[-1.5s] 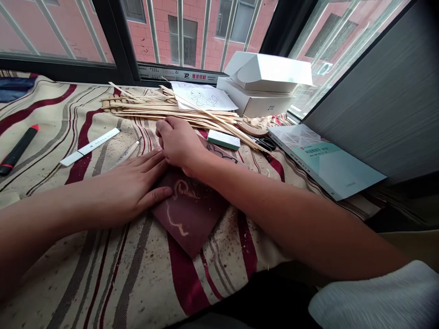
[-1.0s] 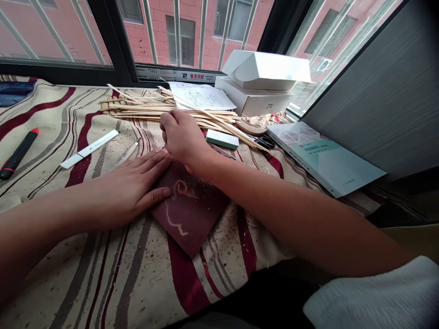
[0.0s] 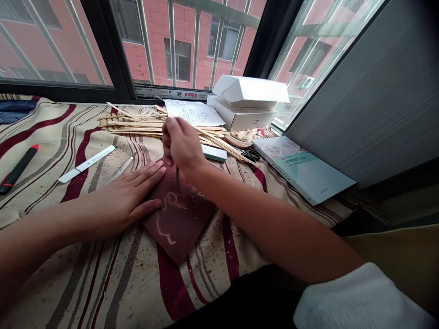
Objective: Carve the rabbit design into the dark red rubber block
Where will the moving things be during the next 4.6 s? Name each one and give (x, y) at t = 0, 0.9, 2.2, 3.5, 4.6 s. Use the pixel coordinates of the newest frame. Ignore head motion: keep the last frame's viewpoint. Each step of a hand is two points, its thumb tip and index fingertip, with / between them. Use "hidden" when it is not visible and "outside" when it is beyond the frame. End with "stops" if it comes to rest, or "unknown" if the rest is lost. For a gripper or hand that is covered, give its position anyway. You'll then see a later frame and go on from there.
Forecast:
green and white sharpening stone: (214, 154) (207, 142) (196, 170) (176, 179) (176, 179)
carving chisel with light wooden handle: (121, 169) (121, 169) (149, 170) (177, 172) (177, 159)
left hand: (155, 200)/(164, 169) (103, 162)/(96, 160) (153, 175)/(151, 172) (158, 185)/(166, 180) (158, 184)/(167, 176)

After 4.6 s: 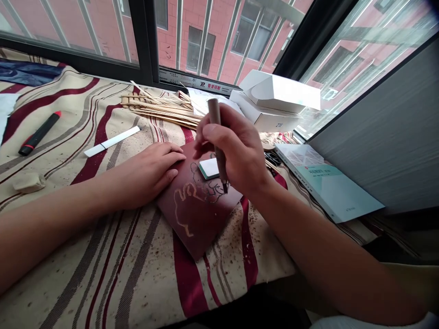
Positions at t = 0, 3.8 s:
left hand: (179, 171)/(186, 165) (186, 174)/(178, 171)

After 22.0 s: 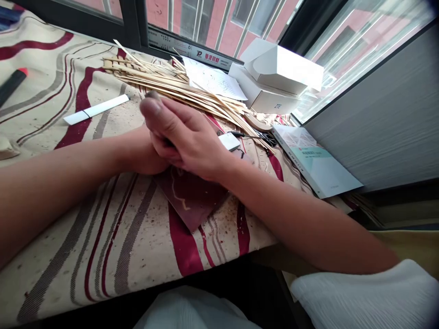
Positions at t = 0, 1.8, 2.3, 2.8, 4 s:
carving chisel with light wooden handle: (163, 123) (206, 134) (205, 122) hidden (219, 126)
right hand: (136, 106)/(161, 135) outside/(203, 115) (199, 35)/(199, 110) unknown

